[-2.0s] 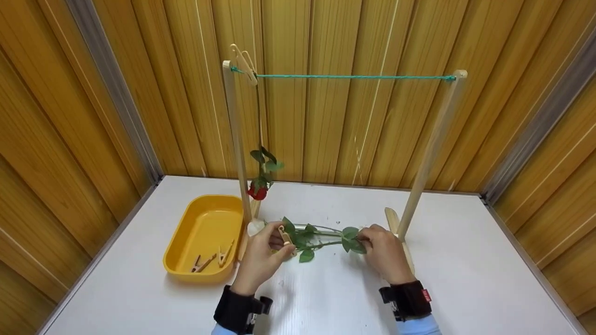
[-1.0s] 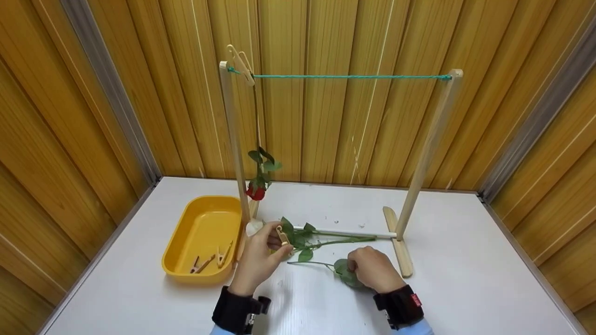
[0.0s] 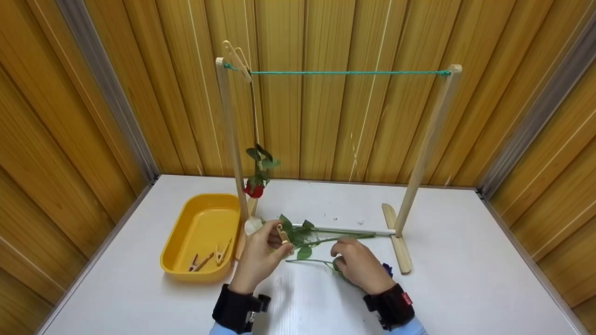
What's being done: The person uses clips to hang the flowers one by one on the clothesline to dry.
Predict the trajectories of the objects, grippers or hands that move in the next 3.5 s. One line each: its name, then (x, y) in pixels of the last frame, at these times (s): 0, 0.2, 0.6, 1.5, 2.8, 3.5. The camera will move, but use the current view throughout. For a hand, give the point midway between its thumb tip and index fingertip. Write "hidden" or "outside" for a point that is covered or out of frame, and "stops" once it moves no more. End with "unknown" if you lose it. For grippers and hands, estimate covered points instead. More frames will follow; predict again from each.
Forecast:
blue rose: (341, 267) (341, 266) (344, 267) (356, 267) (316, 222) (304, 193)
beige clip with hook: (282, 234) (283, 235) (283, 235) (284, 235) (294, 167) (289, 119)
left hand: (293, 238) (295, 238) (295, 240) (296, 238) (304, 166) (299, 118)
right hand: (339, 263) (333, 268) (329, 273) (331, 260) (320, 201) (313, 170)

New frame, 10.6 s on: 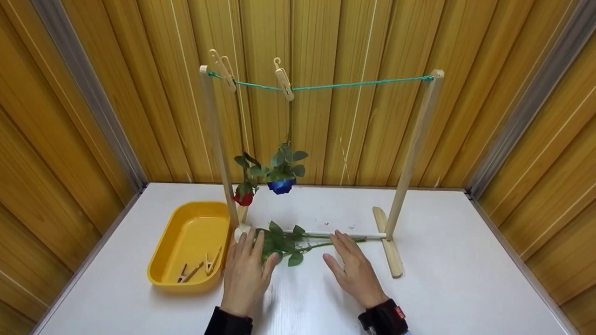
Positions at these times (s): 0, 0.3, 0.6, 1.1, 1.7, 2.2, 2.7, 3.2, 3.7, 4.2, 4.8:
beige clip with hook: (211, 263) (211, 263) (211, 263) hidden hidden hidden hidden (218, 249) (215, 237) (223, 228) (252, 232)
left hand: (274, 244) (263, 242) (258, 242) (249, 237) (223, 244) (218, 255) unknown
right hand: (333, 247) (322, 250) (306, 249) (285, 243) (266, 245) (251, 248) (238, 255) (232, 262) (238, 259) (255, 249) (282, 243)

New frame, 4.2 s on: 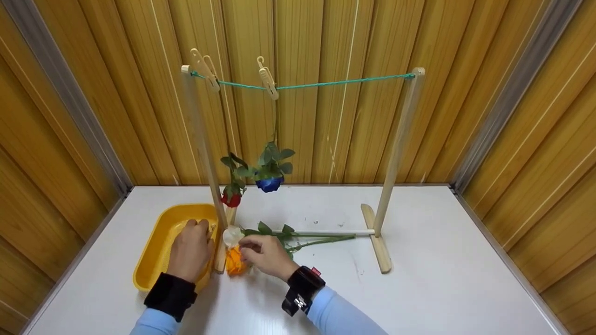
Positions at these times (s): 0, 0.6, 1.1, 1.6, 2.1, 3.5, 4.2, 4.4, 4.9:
beige clip with hook: (210, 230) (239, 233) (269, 241) (279, 248) (282, 250) (278, 247) stops
left hand: (217, 237) (249, 240) (277, 251) (292, 256) (291, 248) stops
right hand: (244, 251) (271, 243) (286, 246) (288, 257) (292, 258) (314, 251) (322, 245) (320, 247) (323, 254)

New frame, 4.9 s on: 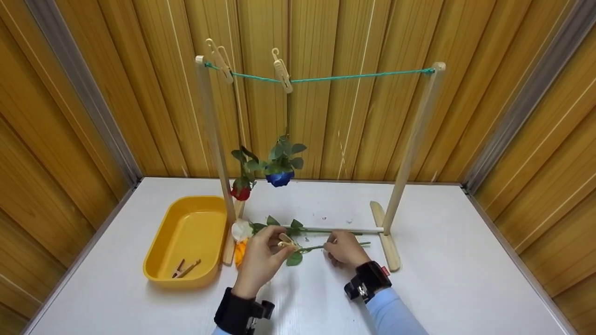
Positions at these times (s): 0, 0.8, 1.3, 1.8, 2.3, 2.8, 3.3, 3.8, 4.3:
orange rose: (298, 251) (316, 254) (319, 238) (334, 232) (344, 233) (349, 223) (349, 234) (344, 257) (341, 264)
right hand: (331, 251) (350, 235) (354, 221) (355, 213) (353, 214) (349, 217) (335, 233) (320, 257) (319, 266)

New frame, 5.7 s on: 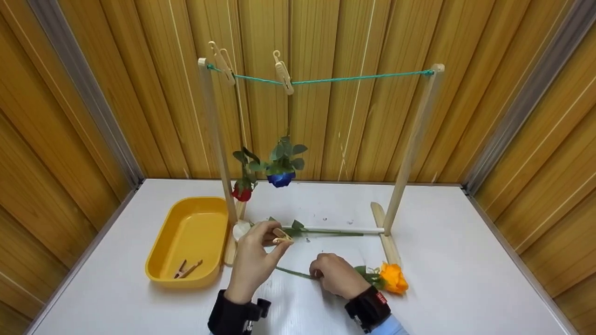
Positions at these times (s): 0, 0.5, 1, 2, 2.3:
orange rose: (340, 278) (341, 279) (344, 260) (346, 221) (344, 207)
beige clip with hook: hidden (282, 236) (277, 232) (298, 189) (307, 161)
right hand: (322, 281) (320, 282) (325, 255) (341, 204) (344, 195)

